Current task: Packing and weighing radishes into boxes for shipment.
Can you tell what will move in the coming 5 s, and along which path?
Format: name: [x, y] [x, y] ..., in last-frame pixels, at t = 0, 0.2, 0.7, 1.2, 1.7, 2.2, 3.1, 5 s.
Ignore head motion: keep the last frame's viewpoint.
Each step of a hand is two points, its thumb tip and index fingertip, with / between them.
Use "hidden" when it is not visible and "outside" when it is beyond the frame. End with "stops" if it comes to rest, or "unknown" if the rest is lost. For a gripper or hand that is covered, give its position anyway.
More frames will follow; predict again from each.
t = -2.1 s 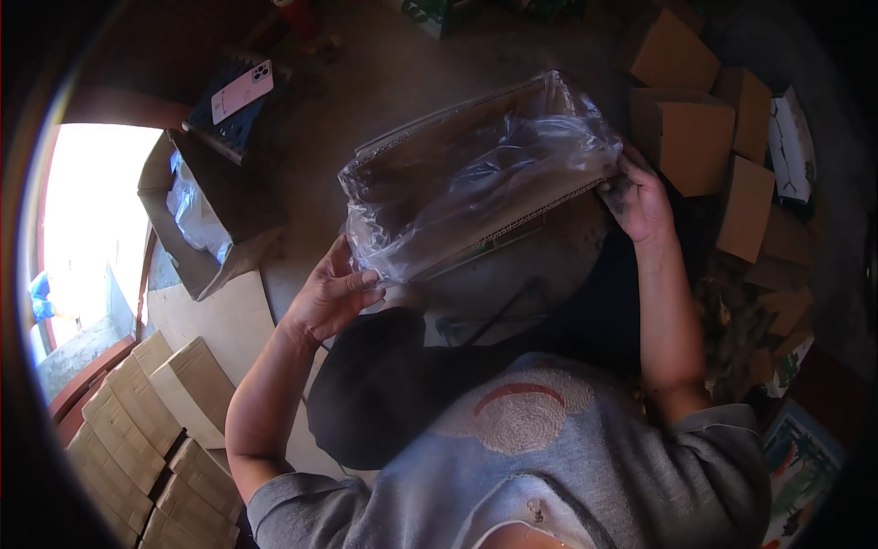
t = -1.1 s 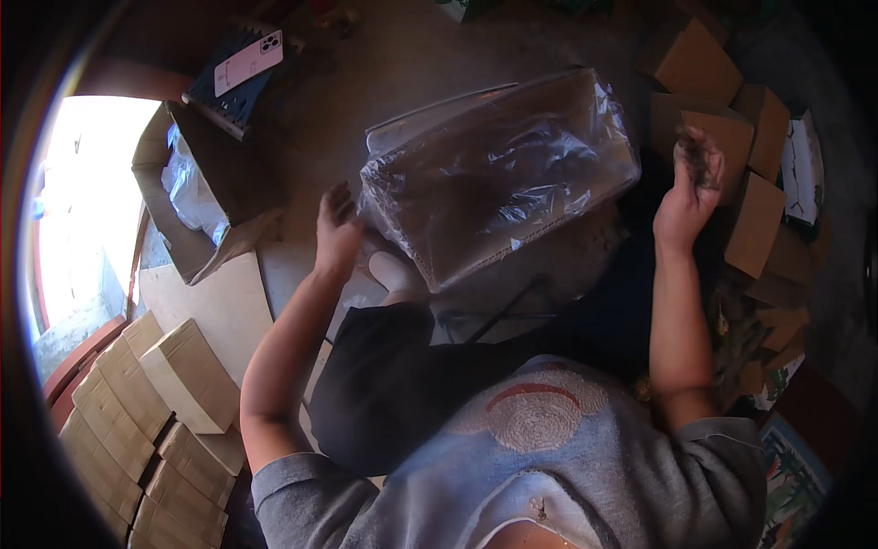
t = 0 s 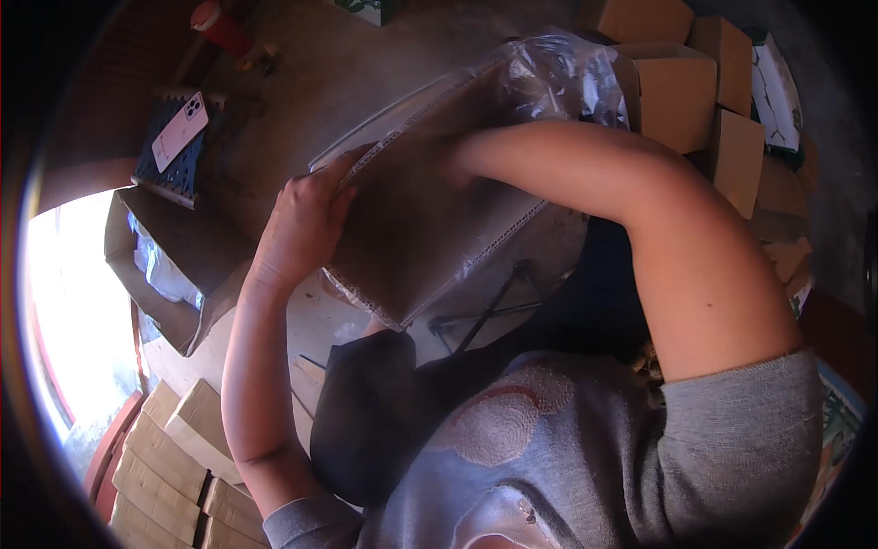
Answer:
plastic-lined cardboard box: [460, 185] [474, 181] [423, 176] [402, 166] [471, 191] stops
plump green radish: hidden hidden hidden [694, 322] [652, 323] [704, 332] [761, 169] hidden
left hand: [344, 190]/[358, 155] [367, 178]/[379, 145] [330, 165]/[322, 131] [318, 146]/[321, 116] [401, 144]/[392, 37] [745, 287]/[759, 274] [610, 41]/outside unknown
right hand: [412, 203]/[410, 196] [436, 195]/[436, 189] [776, 238]/[776, 213] [697, 337]/[699, 325] [641, 338]/[663, 330] [713, 351]/[700, 322] [778, 248]/[777, 135] [667, 373]/[671, 360]

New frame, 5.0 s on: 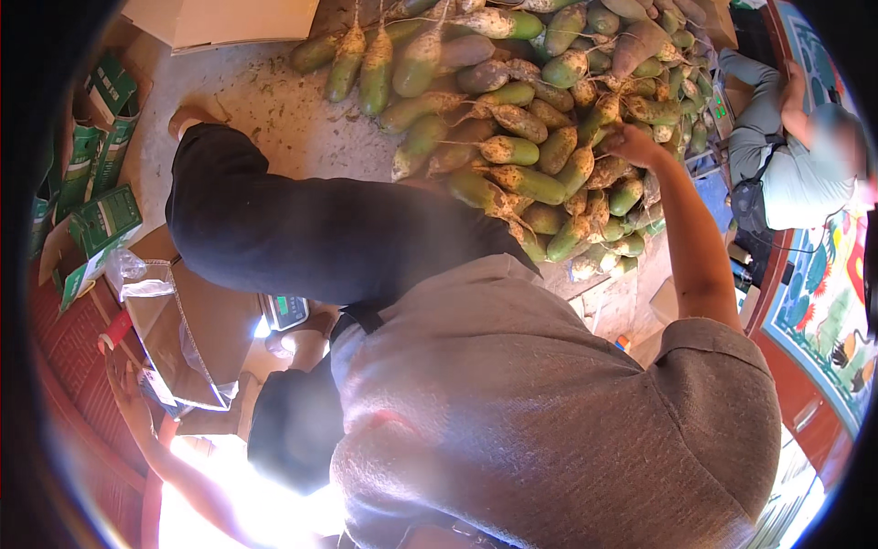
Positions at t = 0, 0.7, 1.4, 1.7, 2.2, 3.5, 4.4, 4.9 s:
muddy green radish: [543, 217] [543, 217] [543, 217] [543, 217] [543, 217] [536, 220] [518, 83] [486, 31]
right hand: [608, 145]/[604, 124] [593, 134]/[583, 127] [608, 167]/[607, 141] [571, 240]/[588, 234] [555, 223]/[582, 233] [547, 236]/[555, 206] [543, 85]/[516, 73] [531, 52]/outside

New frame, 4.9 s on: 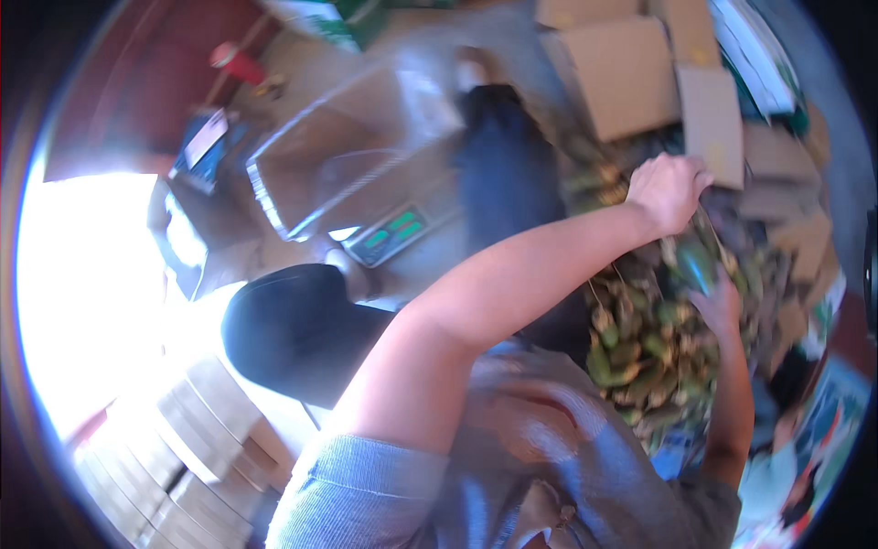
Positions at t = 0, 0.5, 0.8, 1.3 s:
plastic-lined cardboard box: [357, 151] [357, 151] [343, 165] [328, 178]
muddy green radish: [693, 261] [418, 33] [325, 173] hidden
left hand: [695, 171]/[684, 175] [275, 103]/[279, 94] [288, 125]/[301, 120] [285, 136]/[292, 118]
right hand: [696, 289]/[717, 258] [432, 62]/outside [336, 174]/[329, 145] [340, 172]/[326, 170]

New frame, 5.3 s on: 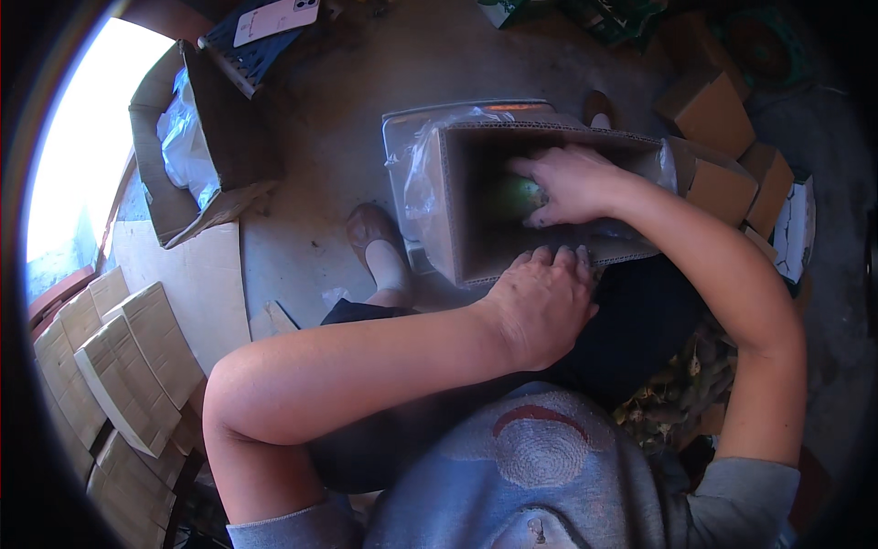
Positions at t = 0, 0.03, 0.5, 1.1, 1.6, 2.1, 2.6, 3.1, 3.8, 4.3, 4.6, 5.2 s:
plastic-lined cardboard box: [535, 199] [536, 200] [539, 206] [590, 211] [600, 215] [613, 235] stops
dark gray-green radish: [601, 361] [601, 361] [601, 361] [601, 361] [601, 361] [601, 361] [601, 361] [599, 363] [665, 377] [652, 363] [648, 363] [653, 375]
left hand: [588, 307]/[573, 252] [587, 308]/[574, 253] [594, 290]/[589, 263] [549, 233]/[528, 212] [581, 190]/[556, 165] [607, 188]/[583, 161] [625, 210]/[604, 164] [754, 281]/[750, 232] [746, 349]/[748, 332] [738, 328]/[738, 308] [752, 279]/[749, 247] [760, 264]/[758, 222]
right hand: [538, 219]/[523, 170] [528, 219]/[509, 169] [659, 255]/[635, 227] [730, 353]/[738, 336] [595, 386]/[613, 378] [626, 404]/[643, 402] [597, 369]/[602, 357] [598, 379]/[612, 366] [672, 392]/[670, 373] [651, 383]/[667, 373] [647, 384]/[666, 376] [583, 412]/[598, 398]

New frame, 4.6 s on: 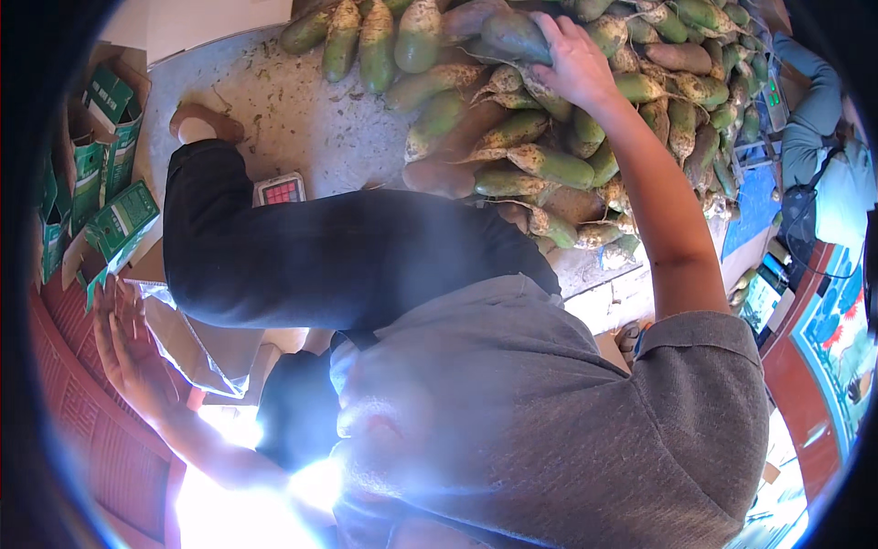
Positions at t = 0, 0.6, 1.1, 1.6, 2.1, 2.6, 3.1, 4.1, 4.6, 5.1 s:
plastic-lined cardboard box: [199, 343] [199, 343] [199, 343] [199, 343] [199, 343] [199, 343] [199, 343] [197, 340] [185, 332] [204, 354]
dark gray-green radish: [517, 37] [557, 26] [557, 26] [557, 26] hidden hidden hidden hidden hidden hidden
thick green radish: [418, 36] [418, 36] [418, 36] [418, 36] [418, 36] [415, 1] [427, 36] [208, 313] hidden hidden
green radish with pale tip: [551, 165] [543, 160] [535, 96] [397, 93] hidden hidden hidden hidden hidden hidden
left hand: [109, 320]/[101, 285] [105, 340]/[94, 316] [111, 352]/[102, 327] [129, 371]/[117, 343] [149, 386]/[136, 365] [129, 185]/[140, 130] [249, 22]/[301, 8] [171, 356]/[167, 348] stops
right hand: [541, 63]/[540, 20] [560, 171]/[548, 139] [574, 127]/[559, 80] [421, 98]/[397, 77] [379, 28]/[366, 11] [478, 11]/[468, 64] [457, 102]/[448, 15] [202, 330]/[188, 312] [216, 327]/[216, 317] [135, 326]/[128, 309]

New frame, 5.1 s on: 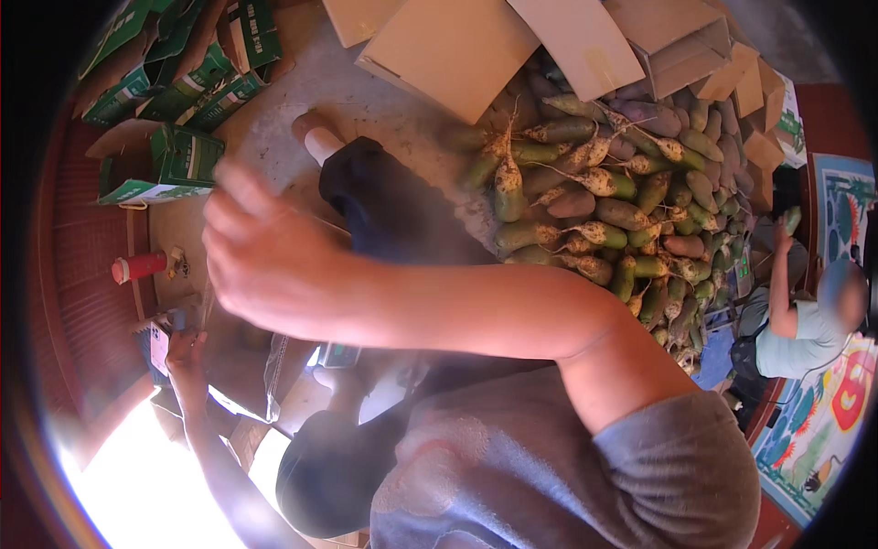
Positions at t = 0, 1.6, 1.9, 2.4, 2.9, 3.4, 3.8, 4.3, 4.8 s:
plastic-lined cardboard box: [247, 357] [267, 319] [267, 319] [267, 319] [267, 319] [260, 333] [264, 334] [290, 282] [273, 298]
long-rooted green radish: [509, 188] [625, 157] [645, 174] [666, 159] [710, 47] [256, 302] [298, 279] [299, 264] hidden
left hand: [200, 336]/[198, 331] [604, 242]/[588, 211] [635, 253]/[624, 242] [603, 195]/[604, 160] [148, 315]/[133, 308] [207, 332]/[200, 320] [204, 333]/[197, 323] [311, 291]/[322, 287] [302, 296]/[309, 260]
right hand: [258, 274]/[257, 249] [680, 137]/[619, 117] [718, 164]/[646, 128] [700, 183]/[695, 136] [712, 125]/[783, 34] [247, 330]/[207, 337] [287, 295]/[281, 300] [283, 266]/[268, 287] [280, 264]/[283, 271]

